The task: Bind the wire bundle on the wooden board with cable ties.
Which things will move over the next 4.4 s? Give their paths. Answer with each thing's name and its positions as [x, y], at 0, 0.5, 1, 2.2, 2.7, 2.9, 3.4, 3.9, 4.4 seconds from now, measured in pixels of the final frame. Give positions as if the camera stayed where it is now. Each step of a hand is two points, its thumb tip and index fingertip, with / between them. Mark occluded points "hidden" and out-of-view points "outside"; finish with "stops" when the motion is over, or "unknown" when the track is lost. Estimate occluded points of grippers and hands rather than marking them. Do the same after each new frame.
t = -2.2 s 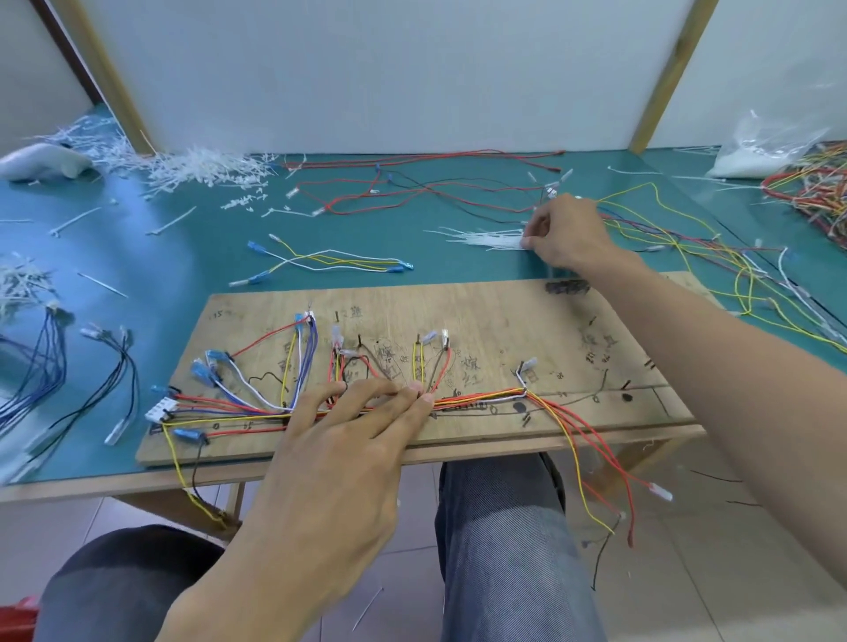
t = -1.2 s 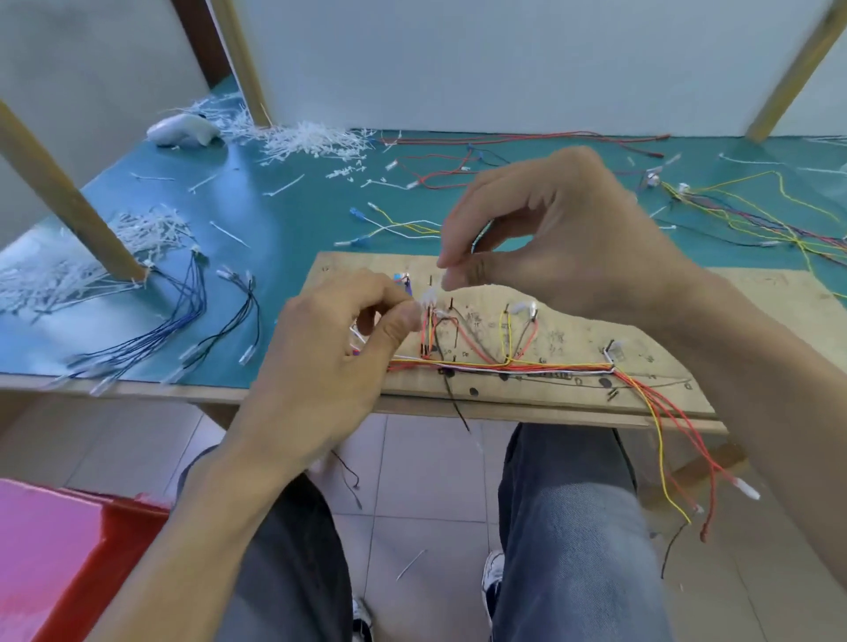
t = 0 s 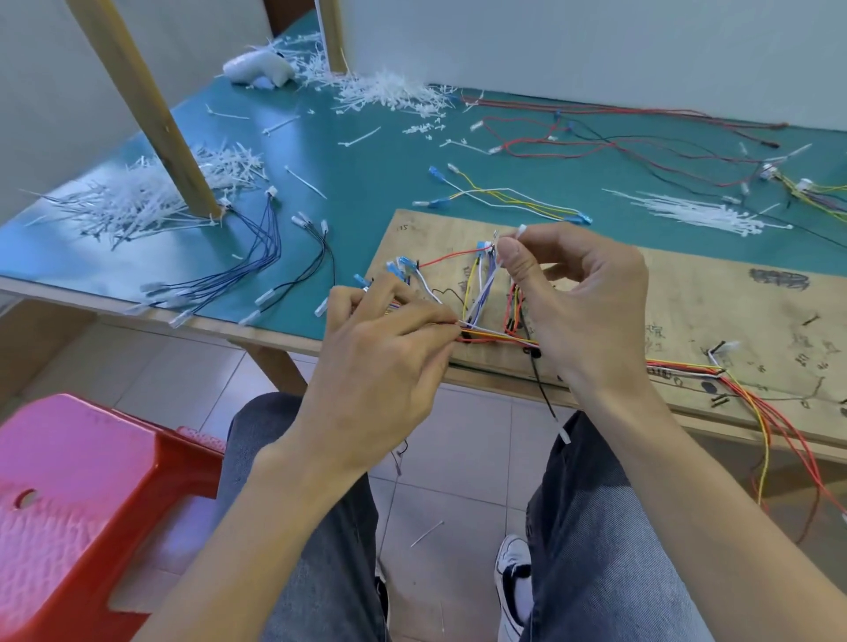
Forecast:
white cable tie: [498, 271] [505, 271] [505, 278] [492, 272] [484, 280] [482, 284] [479, 291] [474, 297] [471, 303]
yellow wire: [380, 358] [380, 358] [369, 370] [506, 363] [490, 360] stops
left hand: [453, 336]/[459, 330] [373, 366]/[347, 369] [371, 377]/[365, 356] [503, 347]/[479, 348] [504, 364]/[470, 344] [505, 372]/[472, 346] [490, 391]/[473, 339] [480, 387]/[473, 340] [473, 376]/[469, 334]
right hand: [507, 241]/[505, 242] [523, 239]/[520, 245] [520, 254]/[518, 251] [507, 236]/[504, 235] [490, 248]/[491, 252] [487, 252]/[487, 257] [483, 257]/[490, 272] [470, 270]/[476, 277] [464, 281]/[471, 284]

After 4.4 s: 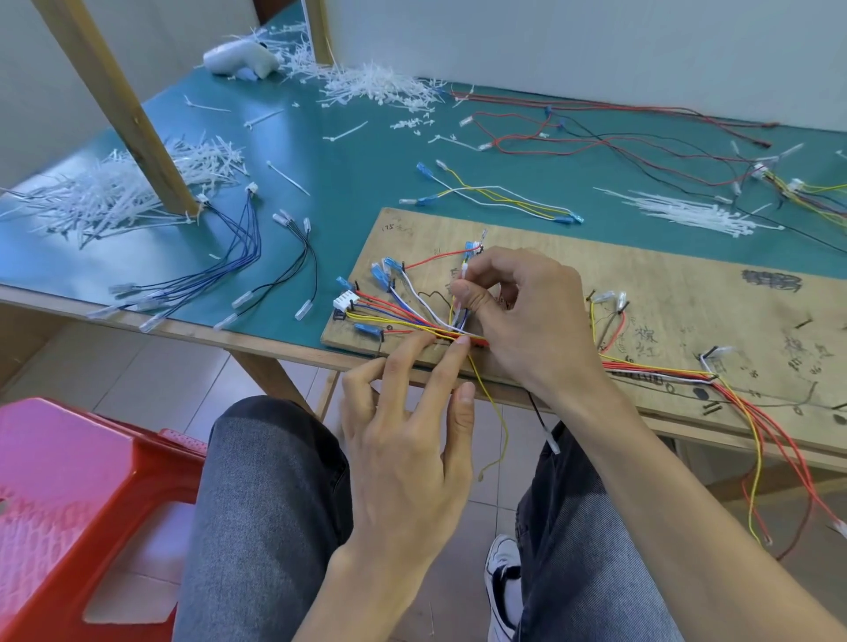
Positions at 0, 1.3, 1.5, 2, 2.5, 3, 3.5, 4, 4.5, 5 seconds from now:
white cable tie: [458, 307] [452, 315] [453, 312] [456, 307] [455, 307] [450, 308] [441, 311] [444, 306] [451, 293] [458, 298]
left hand: [460, 384]/[455, 340] [441, 346]/[442, 346] [460, 325]/[461, 331] [464, 311]/[411, 295] [468, 309]/[417, 293] [456, 298]/[442, 294] [450, 289]/[449, 296] [435, 276]/[449, 278] [456, 254]/[448, 258] [443, 287]/[456, 288]
right hand: [451, 284]/[458, 288] [455, 305]/[453, 295] [459, 310]/[453, 294] [460, 308]/[454, 293] [461, 309]/[453, 296] [455, 316]/[445, 316] [439, 325]/[442, 314] [447, 314]/[453, 318] [445, 320]/[453, 330] [451, 318]/[448, 330]

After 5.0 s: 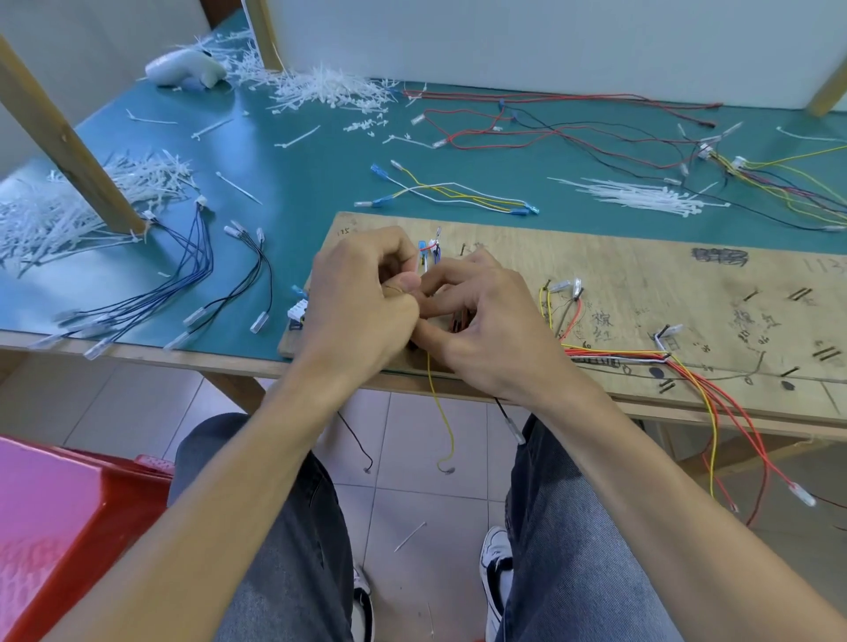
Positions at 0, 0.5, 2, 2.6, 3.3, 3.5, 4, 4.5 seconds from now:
white cable tie: [414, 298] [420, 296] [433, 282] [433, 282] hidden hidden hidden hidden
white cable tie: hidden hidden [685, 186] [686, 175] [510, 249] [502, 244] [521, 293] [492, 311]
left hand: [398, 288]/[409, 287] [400, 288]/[412, 286] [429, 265]/[423, 259] [421, 268]/[418, 265] [472, 248]/[461, 255] [467, 264]/[472, 264] [455, 307]/[449, 303] [456, 314]/[454, 307]
right hand: [408, 318]/[407, 330] [406, 320]/[407, 328] [716, 196]/[719, 193] [725, 177]/[724, 176] [558, 259]/[554, 237] [549, 240]/[539, 232] [569, 246]/[555, 271] [528, 276]/[525, 285]

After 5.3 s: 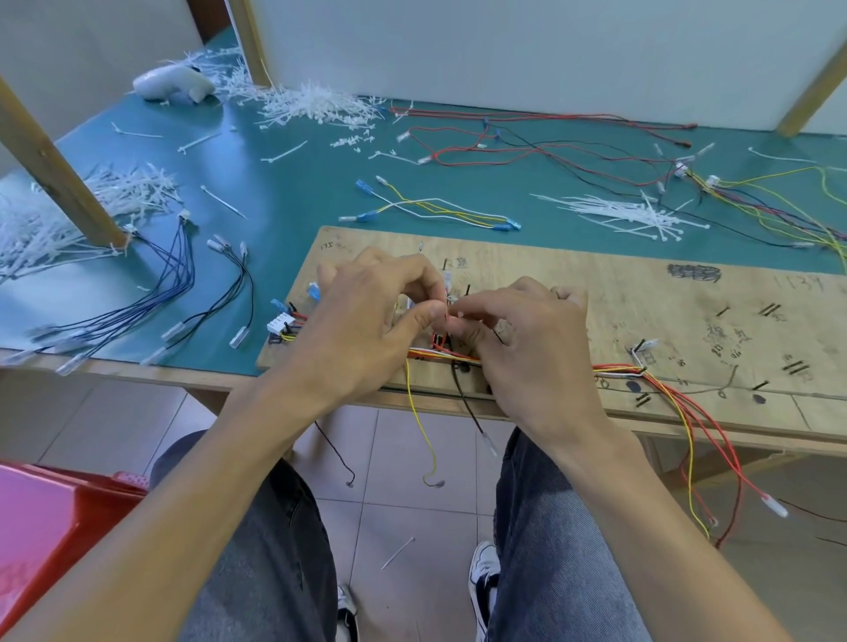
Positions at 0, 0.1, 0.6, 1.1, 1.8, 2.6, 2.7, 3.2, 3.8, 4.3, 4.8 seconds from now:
white cable tie: [447, 312] [452, 314] [450, 316] [454, 313] [462, 307] [455, 313] [454, 309] [449, 299] [439, 311] [442, 307] [472, 315]
left hand: [443, 305]/[443, 302] [450, 313]/[450, 304] [443, 310]/[447, 311] [447, 311]/[454, 309] [462, 312]/[465, 306] [454, 317]/[450, 315] [450, 322]/[446, 318] [449, 331]/[449, 325] [444, 325]/[430, 328] [435, 320]/[439, 320] [439, 329]/[449, 330]
right hand: [449, 316]/[448, 318] [454, 319]/[450, 311] [457, 318]/[451, 306] [455, 319]/[448, 312] [477, 317]/[461, 283] [474, 298]/[473, 278] [469, 294]/[466, 272] [457, 272]/[458, 247] [438, 304]/[464, 334] [439, 300]/[459, 327] [478, 249]/[499, 296]

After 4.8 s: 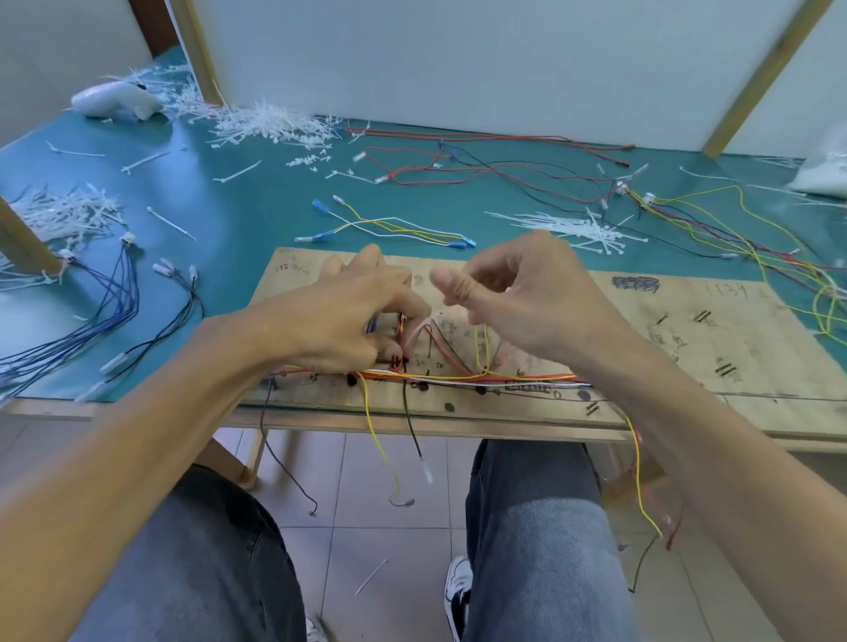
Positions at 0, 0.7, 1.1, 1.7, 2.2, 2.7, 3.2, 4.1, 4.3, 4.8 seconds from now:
white cable tie: hidden [568, 247] [536, 244] [452, 385] [458, 366] [440, 368] [426, 371] [426, 363] stops
left hand: [397, 348]/[406, 349] [337, 321]/[424, 307] [489, 222]/[484, 218] [474, 359]/[467, 379] [467, 378]/[466, 380] [408, 409]/[405, 413] [403, 406]/[413, 399] [435, 377]/[387, 350] [438, 376]/[391, 348] [437, 372]/[383, 347]
right hand: [430, 271]/[453, 315] [601, 253]/[605, 252] [581, 221]/[582, 218] [495, 322]/[492, 301] [474, 348]/[461, 342] [469, 300]/[468, 293] [429, 350]/[421, 348] [430, 358]/[415, 350] stops

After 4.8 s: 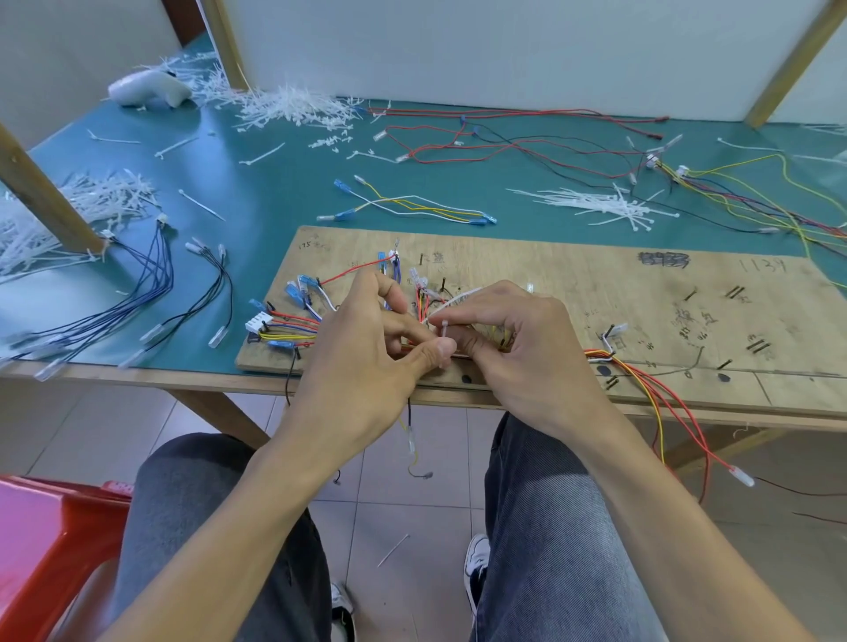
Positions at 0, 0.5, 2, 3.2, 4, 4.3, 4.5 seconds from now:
white cable tie: [445, 332] [443, 333] [444, 324] [437, 323] [441, 314] stops
left hand: [453, 343]/[401, 317] [457, 342]/[404, 318] [452, 320]/[440, 325] [444, 297]/[444, 320] [453, 289]/[450, 308] [451, 287]/[447, 299] [443, 264]/[444, 277]
right hand: [449, 331]/[433, 317] [451, 331]/[433, 319] [422, 352]/[450, 291] [432, 348]/[445, 339] [440, 343]/[449, 334] [441, 347]/[458, 324] [439, 349]/[451, 321]

